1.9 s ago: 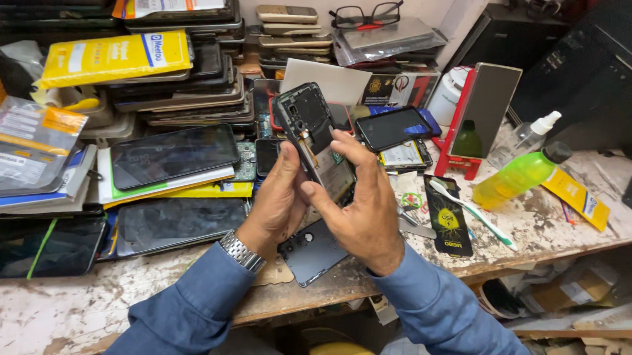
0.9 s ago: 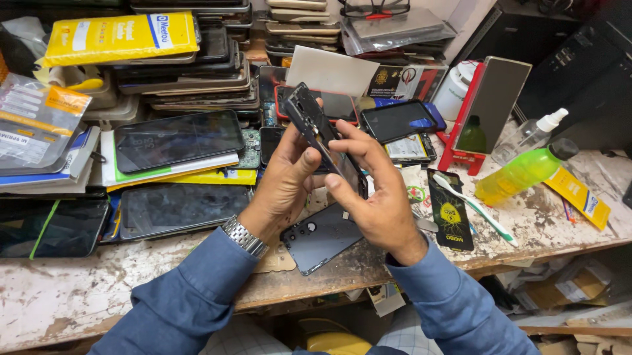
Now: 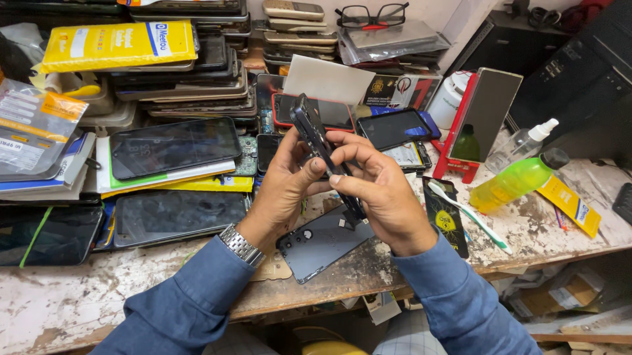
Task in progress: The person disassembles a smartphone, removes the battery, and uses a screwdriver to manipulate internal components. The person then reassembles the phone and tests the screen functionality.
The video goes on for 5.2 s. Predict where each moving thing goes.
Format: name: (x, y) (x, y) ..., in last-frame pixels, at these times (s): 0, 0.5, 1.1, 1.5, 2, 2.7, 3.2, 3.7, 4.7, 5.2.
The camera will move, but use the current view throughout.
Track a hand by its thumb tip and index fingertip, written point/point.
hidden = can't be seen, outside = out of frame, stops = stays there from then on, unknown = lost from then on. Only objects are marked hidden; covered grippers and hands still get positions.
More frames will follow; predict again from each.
opened smartphone with exposed battery: (327, 158) (324, 157) (318, 147) (317, 147) (318, 140) (318, 127) (324, 132) (337, 152) (360, 182) (326, 194)
left hand: (321, 161)/(313, 121) (315, 160)/(309, 118) (309, 162)/(309, 117) (306, 155)/(307, 115) (311, 146)/(320, 135) (302, 134)/(315, 126) (306, 139)/(321, 129) (319, 154)/(333, 148) (343, 179)/(351, 171) (302, 138)/(321, 148)
right hand: (335, 182)/(333, 167) (334, 179)/(331, 165) (330, 176)/(338, 143) (318, 191)/(331, 141) (315, 189)/(350, 126) (354, 187)/(338, 194) (381, 167)/(365, 168) (382, 166)/(370, 166) (385, 127)/(375, 135) (354, 140)/(346, 146)

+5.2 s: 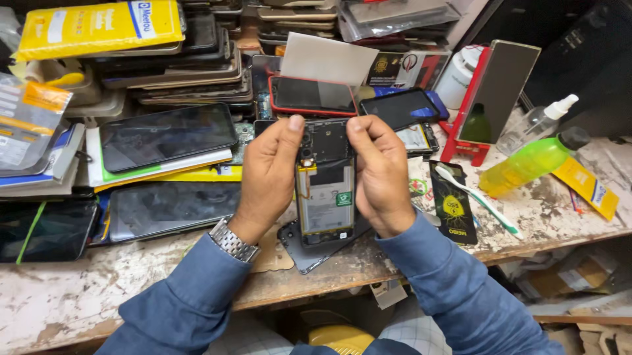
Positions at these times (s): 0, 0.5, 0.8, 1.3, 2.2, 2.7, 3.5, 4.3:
opened smartphone with exposed battery: (325, 181) (333, 170) (340, 159) (335, 149) (366, 129) (388, 123) (393, 120) (332, 139)
left hand: (297, 121)/(319, 132) (311, 129)/(330, 138) (321, 137)/(335, 148) (314, 123)/(327, 136) (334, 146)/(340, 139) (344, 151)/(353, 145) (346, 169)/(357, 150) (337, 172)/(330, 131)
right hand: (355, 122)/(346, 129) (374, 112)/(361, 118) (389, 105)/(376, 107) (387, 92)/(373, 95) (414, 85)/(400, 85) (446, 86)/(427, 80) (459, 80)/(433, 73) (363, 143)/(355, 147)

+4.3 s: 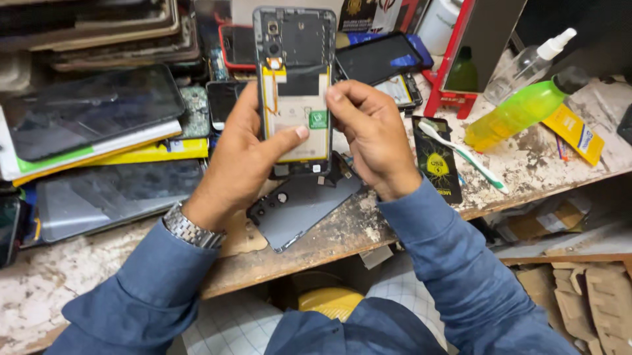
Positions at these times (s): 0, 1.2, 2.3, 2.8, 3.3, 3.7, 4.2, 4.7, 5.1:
opened smartphone with exposed battery: (295, 93) (277, 101) (315, 140) (318, 140) (322, 137) (315, 122) (300, 130) (297, 139) (297, 147)
left hand: (303, 132)/(293, 83) (283, 101)/(277, 73) (313, 126)/(324, 113) (314, 130)/(325, 116) (323, 129)/(326, 113) (321, 118)/(309, 113) (301, 108)/(306, 98) (297, 116)/(314, 92) (300, 123)/(321, 103)
right hand: (333, 95)/(324, 101) (325, 184)/(327, 173) (384, 105)/(383, 97) (380, 110)/(387, 102) (376, 100)/(396, 91) (368, 84)/(365, 75) (381, 84)/(381, 70) (370, 96)/(351, 80) (373, 102)/(359, 88)

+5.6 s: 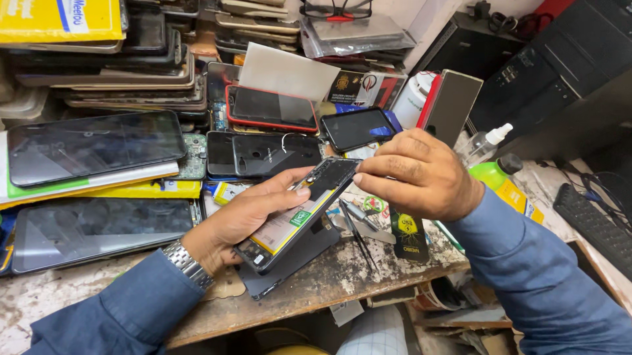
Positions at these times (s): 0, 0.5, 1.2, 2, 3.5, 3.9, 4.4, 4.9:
opened smartphone with exposed battery: (297, 214) (299, 225) (276, 171) (264, 160) (298, 196) (300, 198) (300, 201) (302, 210)
silver precision screwdriver: (359, 215) (359, 215) (356, 214) (377, 231) (359, 197) (358, 200) (367, 198) (353, 163)
left hand: (304, 193)/(321, 176) (306, 202)/(331, 181) (278, 162)/(274, 137) (268, 152)/(243, 111) (310, 193)/(312, 189) (310, 196)/(311, 194) (309, 198)/(317, 178) (307, 207)/(291, 135)
right hand: (373, 183)/(364, 176) (352, 200)/(361, 190) (362, 224)/(362, 207) (371, 237)/(378, 220) (358, 204)/(381, 187) (357, 207)/(377, 192) (364, 205)/(384, 191) (355, 169)/(371, 153)

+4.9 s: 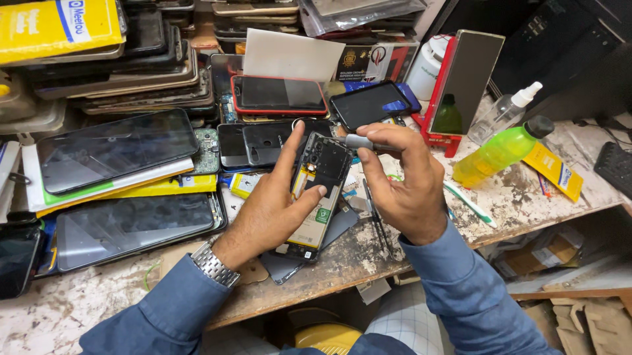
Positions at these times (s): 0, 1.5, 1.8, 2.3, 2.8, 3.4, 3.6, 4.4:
opened smartphone with exposed battery: (314, 196) (308, 182) (309, 180) (310, 187) (308, 179) (275, 158) (270, 156) (299, 169)
silver precision screwdriver: (363, 143) hidden hidden hidden (344, 111) (366, 161) (370, 217) (382, 182)
left hand: (319, 193)/(296, 121) (318, 177)/(287, 103) (317, 173)/(288, 100) (317, 181)/(284, 109) (312, 177)/(279, 110) (281, 152)/(235, 100) (274, 151)/(225, 101) (309, 165)/(313, 159)
right hand: (363, 150)/(378, 132) (337, 128)/(334, 105) (337, 122)/(336, 99) (337, 126)/(338, 104) (331, 130)/(332, 113) (355, 164)/(361, 152) (360, 219)/(364, 206) (372, 185)/(384, 170)

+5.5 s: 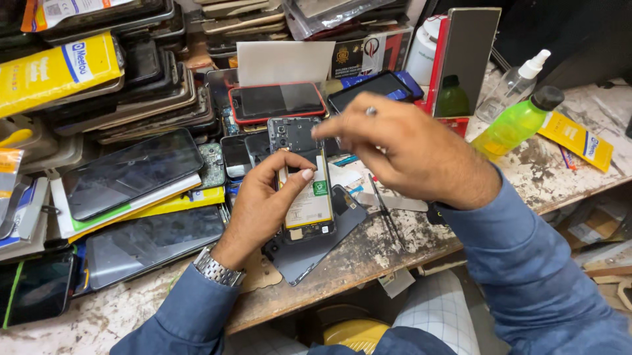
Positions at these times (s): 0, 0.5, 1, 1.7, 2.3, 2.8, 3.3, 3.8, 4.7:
opened smartphone with exposed battery: (301, 179) (302, 181) (301, 181) (302, 180) (302, 179) (274, 154) (274, 155) (273, 159) (268, 152)
silver precision screwdriver: (354, 122) (333, 127) (336, 139) (349, 169) (349, 165) (360, 198) (344, 204) (334, 199) (337, 192)
left hand: (310, 174)/(311, 173) (310, 178)/(311, 176) (309, 174)/(312, 173) (308, 171)/(312, 168) (306, 172)/(312, 151) (285, 175)/(274, 126) (285, 175)/(273, 125) (280, 177)/(272, 127) (279, 172)/(267, 122)
right hand: (352, 148)/(321, 133) (336, 131)/(328, 116) (341, 146)/(337, 129) (350, 172)/(353, 157) (351, 170)/(354, 156) (359, 203)/(358, 187) (347, 211)/(346, 195) (332, 212)/(332, 187) (339, 204)/(347, 187)

